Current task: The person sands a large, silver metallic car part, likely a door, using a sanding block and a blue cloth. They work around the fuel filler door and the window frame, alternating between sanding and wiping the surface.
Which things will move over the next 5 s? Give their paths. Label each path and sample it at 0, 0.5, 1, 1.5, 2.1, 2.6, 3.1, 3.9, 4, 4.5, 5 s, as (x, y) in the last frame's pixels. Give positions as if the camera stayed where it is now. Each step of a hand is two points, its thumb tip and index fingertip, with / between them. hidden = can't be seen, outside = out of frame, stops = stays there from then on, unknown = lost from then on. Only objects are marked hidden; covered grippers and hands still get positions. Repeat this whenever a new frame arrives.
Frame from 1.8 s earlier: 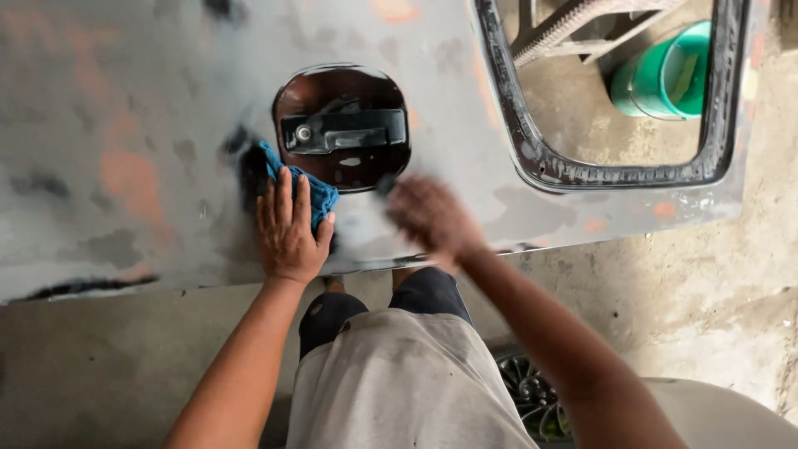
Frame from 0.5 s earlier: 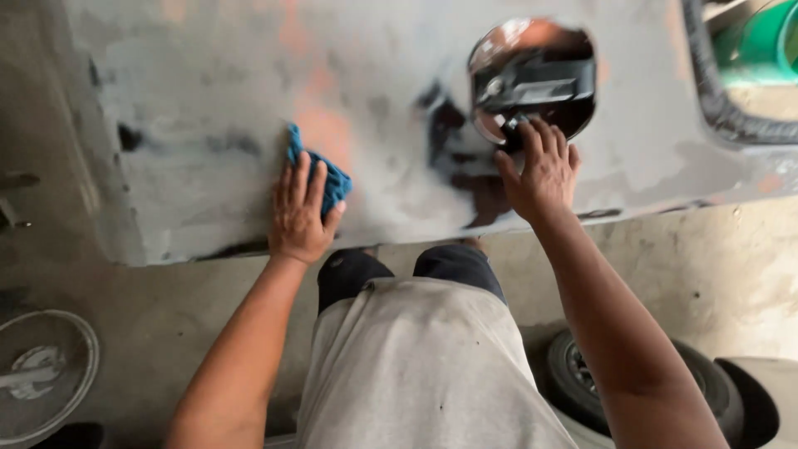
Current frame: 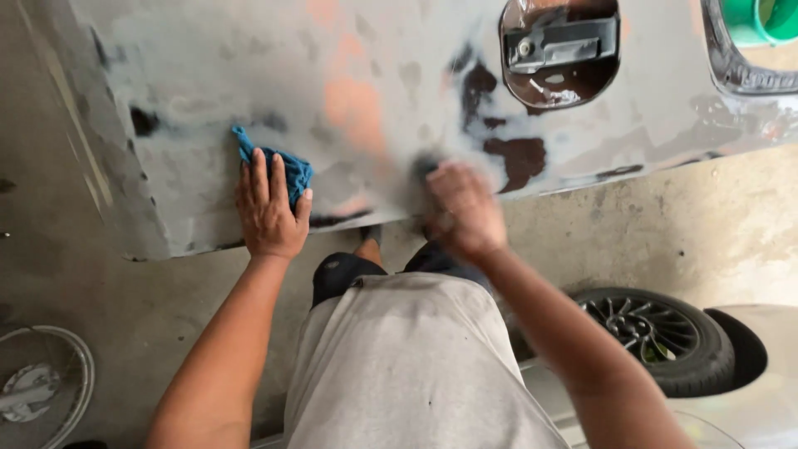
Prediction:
blue cloth: (279, 171) (277, 172) (280, 169) (277, 174) (283, 162) (288, 175) (319, 155) (469, 128) (478, 120) (586, 138) (463, 119)
small dark sanding block: (431, 172) (343, 209) (443, 170) (593, 163) (536, 142) (331, 218) (447, 156) (527, 166) (556, 155) (610, 137) (617, 98)
left hand: (308, 194)/(277, 159) (307, 192)/(277, 156) (310, 191)/(280, 155) (307, 195)/(279, 160) (310, 189)/(283, 151) (317, 195)/(288, 160) (353, 181)/(322, 138) (496, 155)/(470, 110) (507, 151)/(481, 105) (591, 166)/(587, 118) (489, 130)/(461, 101)
right hand: (433, 220)/(434, 173) (353, 254)/(345, 204) (422, 208)/(447, 166) (549, 170)/(594, 155) (502, 174)/(534, 144) (343, 253)/(333, 206) (432, 200)/(446, 155) (517, 216)/(524, 167) (547, 201)/(562, 153) (591, 188)/(613, 136) (592, 145)/(619, 95)

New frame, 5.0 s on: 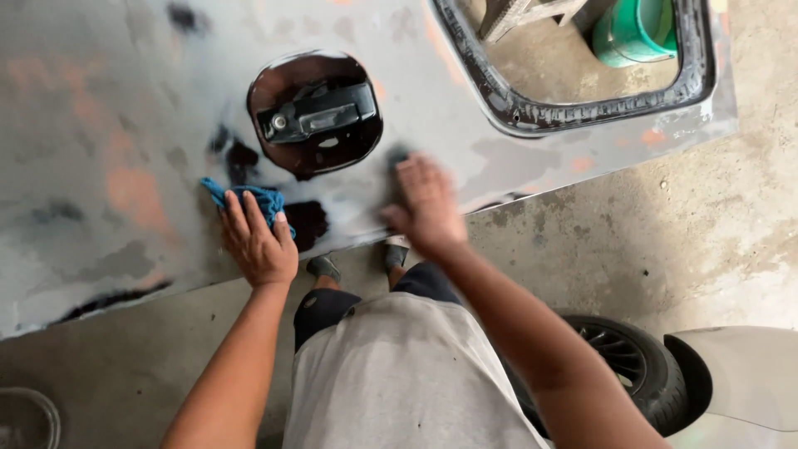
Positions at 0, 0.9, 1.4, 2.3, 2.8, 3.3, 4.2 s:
blue cloth: (251, 206) (214, 195) (245, 149) (84, 218) stops
small dark sanding block: (401, 163) (508, 148) (350, 168) (187, 235) (180, 148) (214, 89) (165, 288)
left hand: (281, 211)/(247, 189) (244, 213)/(208, 183) (261, 181)/(251, 145) (114, 233)/(83, 210) stops
right hand: (386, 211)/(406, 159) (472, 175)/(514, 145) (331, 209)/(352, 169) (216, 268)/(188, 235) (220, 192)/(184, 151) (216, 139)/(217, 89) (181, 320)/(160, 282)

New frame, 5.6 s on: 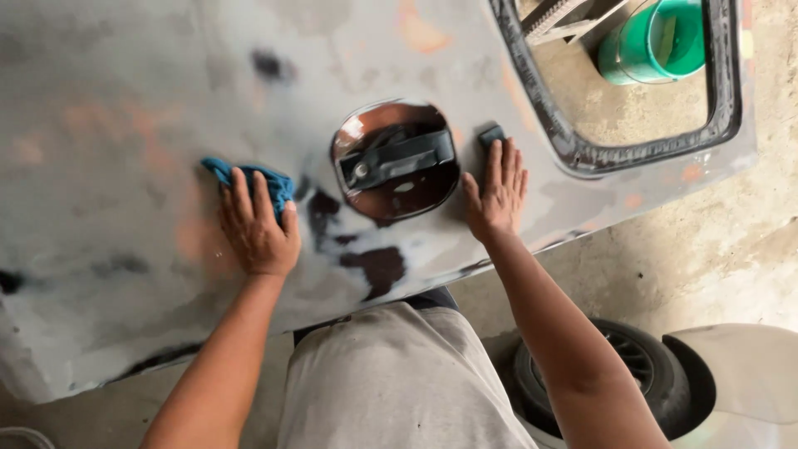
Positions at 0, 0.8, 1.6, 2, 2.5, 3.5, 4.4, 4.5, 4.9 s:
blue cloth: (256, 185) (512, 103) (199, 118) (199, 118) (183, 92) (187, 91) (184, 90) stops
small dark sanding block: (493, 138) (576, 143) (327, 75) (500, 21) outside (278, 97) outside (310, 32) outside
left hand: (292, 203)/(257, 173) (499, 132)/(522, 101) (232, 119)/(185, 114) (236, 116)/(188, 114) (219, 91)/(170, 79) (226, 93)/(180, 80) (220, 90)/(172, 80) stops
right hand: (466, 176)/(500, 140) (548, 179)/(583, 146) (340, 129)/(341, 70) (466, 62)/(505, 22) (449, 36)/outside (295, 148)/(267, 95) (385, 12)/outside (320, 92)/(306, 44) outside

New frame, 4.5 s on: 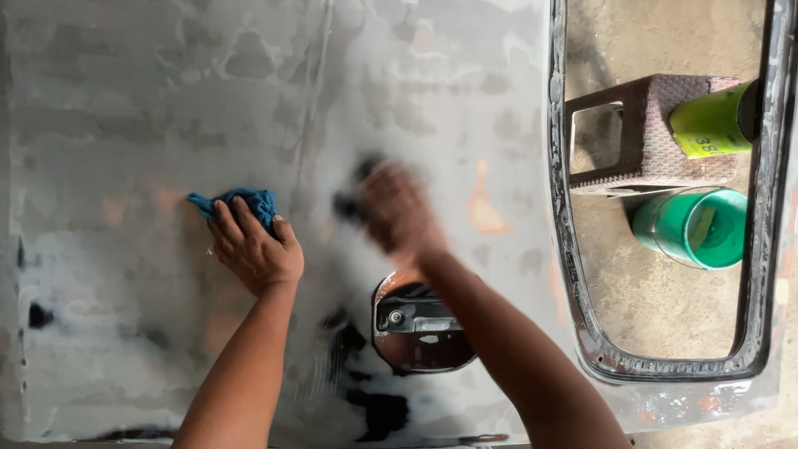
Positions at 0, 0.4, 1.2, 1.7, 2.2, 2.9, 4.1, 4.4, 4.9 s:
blue cloth: (243, 211) (237, 211) (274, 198) (289, 188) (288, 186) (292, 183) stops
small dark sanding block: (373, 172) (527, 125) (356, 200) (341, 197) (335, 180) (403, 128) (487, 150) (356, 227) (389, 216)
left hand: (276, 216)/(235, 198) (273, 216)/(231, 198) (322, 217)/(274, 182) (330, 210)/(296, 170) (325, 208)/(294, 171) (326, 209)/(295, 170) (328, 210)/(297, 173) (326, 207)/(295, 169) (332, 206)/(293, 164)
right hand: (368, 227)/(366, 181) (487, 141)/(528, 121) (366, 255)/(358, 206) (359, 240)/(351, 196) (338, 227)/(331, 185) (386, 185)/(399, 140) (451, 185)/(483, 152) (373, 275)/(369, 232) (392, 260)/(397, 209)

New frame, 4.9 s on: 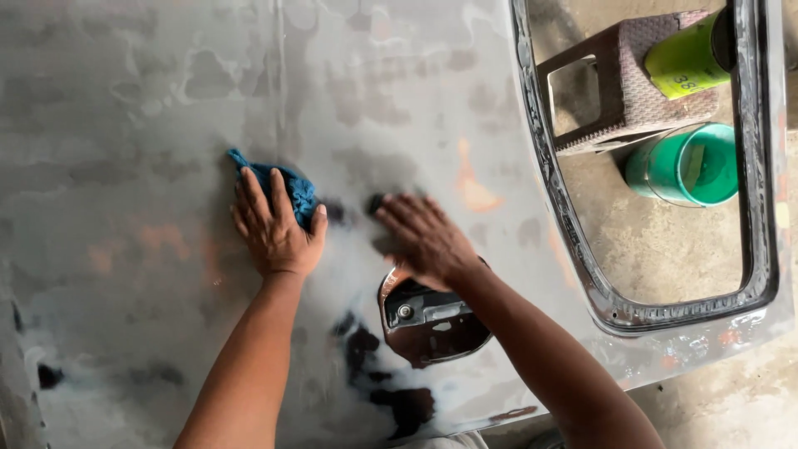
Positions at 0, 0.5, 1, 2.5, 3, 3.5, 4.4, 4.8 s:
small dark sanding block: (380, 207) (378, 186) (383, 185) (365, 134) (319, 109) (314, 83) (379, 162) (455, 123)
right hand: (390, 250)/(387, 198) (396, 228)/(382, 187) (393, 234)/(387, 192) (359, 188)/(368, 139) (321, 163)/(325, 112) (305, 133)/(317, 84) (379, 217)/(377, 163) (426, 167)/(459, 124)

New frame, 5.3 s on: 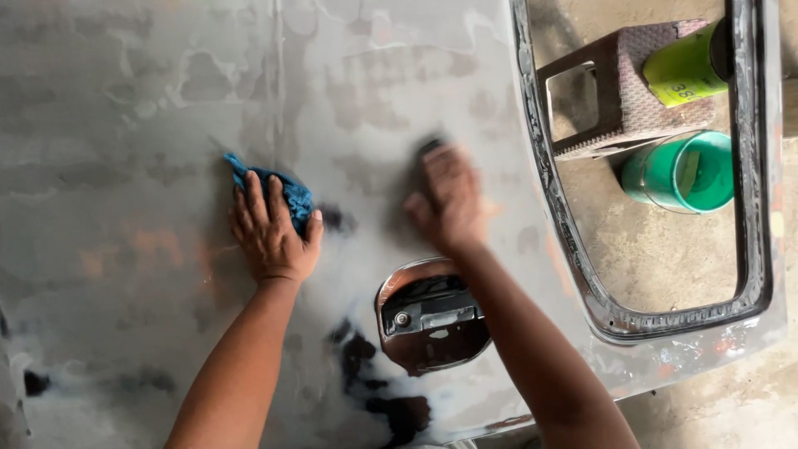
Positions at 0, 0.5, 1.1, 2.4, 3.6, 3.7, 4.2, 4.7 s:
small dark sanding block: (433, 151) (449, 183) (413, 259) (445, 131) (352, 137) (483, 82) (440, 66) (305, 89)
right hand: (415, 201)/(433, 158) (424, 232)/(448, 190) (422, 299)/(427, 248) (419, 181)/(446, 139) (362, 191)/(354, 144) (433, 108)/(476, 77) (406, 104)/(440, 69) (298, 148)/(305, 96)

